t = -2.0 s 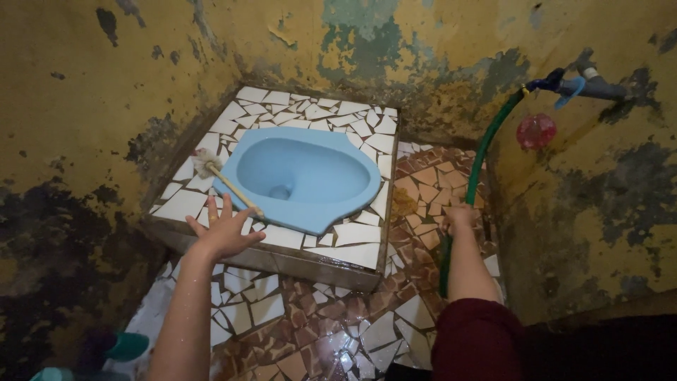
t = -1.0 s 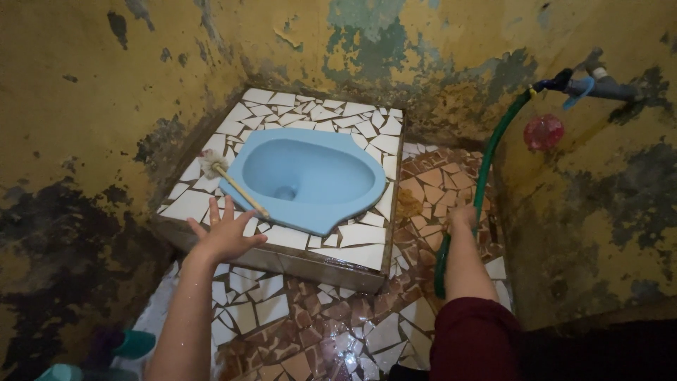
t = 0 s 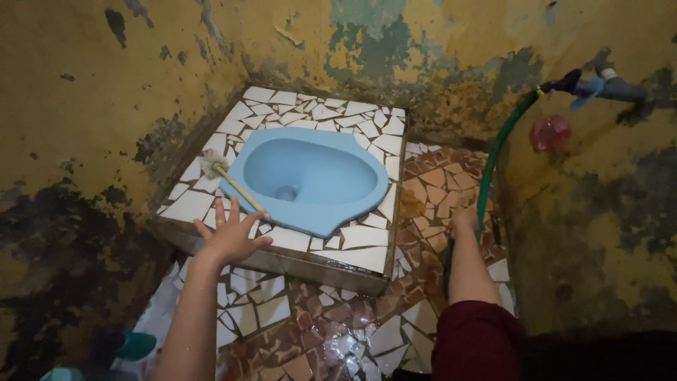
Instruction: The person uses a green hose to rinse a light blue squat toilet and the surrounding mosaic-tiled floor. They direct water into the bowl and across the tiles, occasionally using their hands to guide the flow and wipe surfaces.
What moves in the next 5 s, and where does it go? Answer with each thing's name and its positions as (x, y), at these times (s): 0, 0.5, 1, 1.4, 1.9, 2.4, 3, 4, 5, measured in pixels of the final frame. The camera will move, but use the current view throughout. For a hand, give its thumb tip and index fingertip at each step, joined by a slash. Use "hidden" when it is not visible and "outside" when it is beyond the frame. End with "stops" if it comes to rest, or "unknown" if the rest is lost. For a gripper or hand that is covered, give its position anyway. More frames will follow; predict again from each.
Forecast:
green hose: (483, 195) (484, 195) (526, 269) (548, 274) (517, 259) (515, 266) (483, 254) (463, 255) (451, 263)
left hand: (270, 239)/(261, 213) (321, 287)/(317, 258) (444, 337)/(438, 301) (404, 347)/(404, 309) (321, 348)/(339, 309) (321, 353)/(333, 314) (252, 300)/(244, 258) (253, 305)/(243, 267) (239, 305)/(228, 267)
right hand: (458, 209)/(457, 215) (458, 210)/(459, 211) (556, 217)/(550, 217) (459, 297)/(462, 295) (420, 348)/(415, 343) outside (357, 350)/(356, 344) (323, 336)/(323, 328) (306, 309)/(308, 302)

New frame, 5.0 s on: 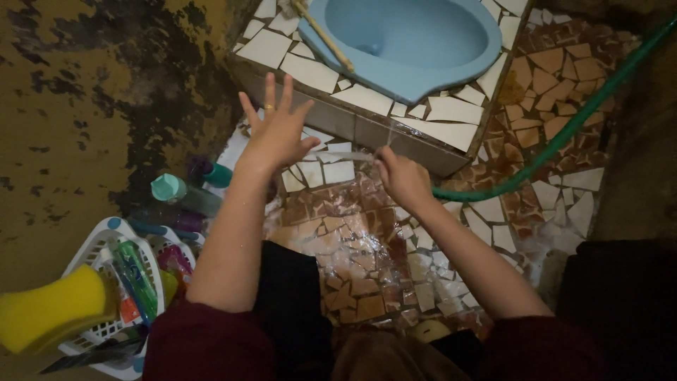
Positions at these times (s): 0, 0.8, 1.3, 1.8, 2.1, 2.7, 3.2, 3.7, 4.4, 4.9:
green hose: (561, 140) (560, 124) (562, 120) (581, 127) (572, 123) (566, 120) (555, 124) (556, 126) (528, 161) (529, 167)
left hand: (318, 143)/(309, 105) (310, 114)/(320, 98) (331, 108)/(326, 109) (283, 98)/(280, 94) (273, 96)/(271, 92) (269, 95)/(267, 89) (271, 94)/(268, 87) (279, 96)/(277, 90) (231, 172)/(225, 161) (235, 194)/(229, 182)
right hand: (377, 164)/(379, 159) (363, 132)/(364, 121) (359, 140)/(361, 130) (381, 157)/(384, 154) (372, 149)/(376, 145) (369, 134)/(372, 131) (359, 162)/(359, 158) (360, 180)/(362, 177) (368, 200)/(368, 194) (374, 198)/(375, 192)

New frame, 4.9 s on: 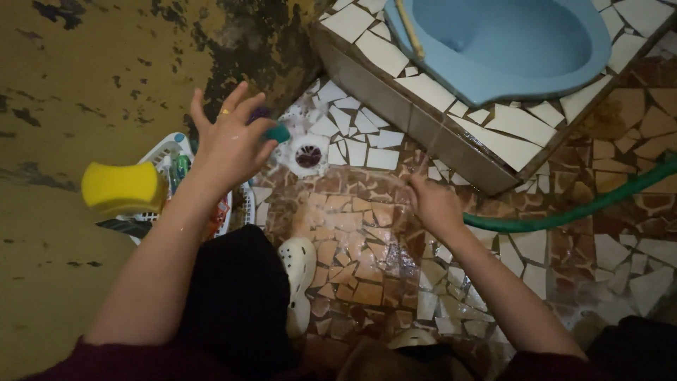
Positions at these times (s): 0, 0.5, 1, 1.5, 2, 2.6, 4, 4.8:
green hose: (587, 208) (587, 204) (608, 223) (650, 222) (643, 204) (649, 206) (631, 189) (639, 189)
left hand: (273, 141)/(272, 129) (276, 160)/(278, 146) (276, 168)/(280, 148) (296, 164)/(300, 143) (300, 154)/(303, 133) (315, 148)/(320, 125) (331, 146)/(336, 117) (335, 143)/(341, 114)
right hand: (405, 191)/(408, 187) (406, 202)/(407, 189) (432, 201)/(432, 189) (444, 219)/(446, 214) (436, 185)/(437, 178) (441, 170)/(447, 162) (422, 174)/(423, 164) (432, 165)/(434, 155)

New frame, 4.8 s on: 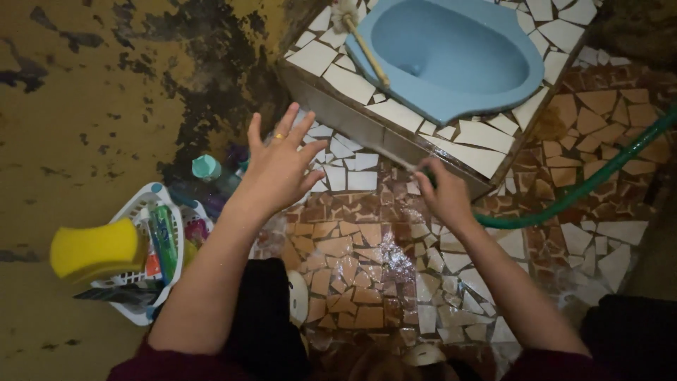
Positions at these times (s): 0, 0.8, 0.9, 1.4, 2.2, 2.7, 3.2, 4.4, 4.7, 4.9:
green hose: (590, 182) (575, 181) (575, 176) (565, 168) (566, 168) (571, 156) (609, 171) (581, 149) (586, 151) (589, 147)
left hand: (320, 175)/(322, 146) (314, 174)/(314, 146) (317, 172)/(318, 144) (310, 158)/(310, 129) (327, 167)/(330, 129) (358, 140)/(361, 122) (326, 105)/(326, 117) (268, 87)/(265, 74) (298, 85)/(295, 72) (305, 88)/(302, 76)
right hand: (410, 182)/(411, 172) (404, 171)/(408, 163) (407, 161)/(410, 156) (395, 170)/(395, 161) (399, 150)/(402, 141) (379, 163)/(380, 153) (432, 141)/(436, 136) (382, 151)/(384, 142) (394, 148)/(396, 139) (396, 150)/(397, 141)

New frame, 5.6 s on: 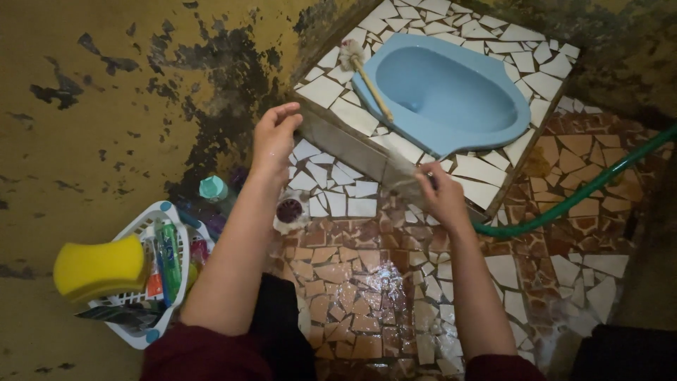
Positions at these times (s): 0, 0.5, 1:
green hose: (585, 190) (581, 198) (576, 202)
right hand: (416, 176)/(417, 171) (404, 199)/(405, 193) (405, 207)/(404, 199)

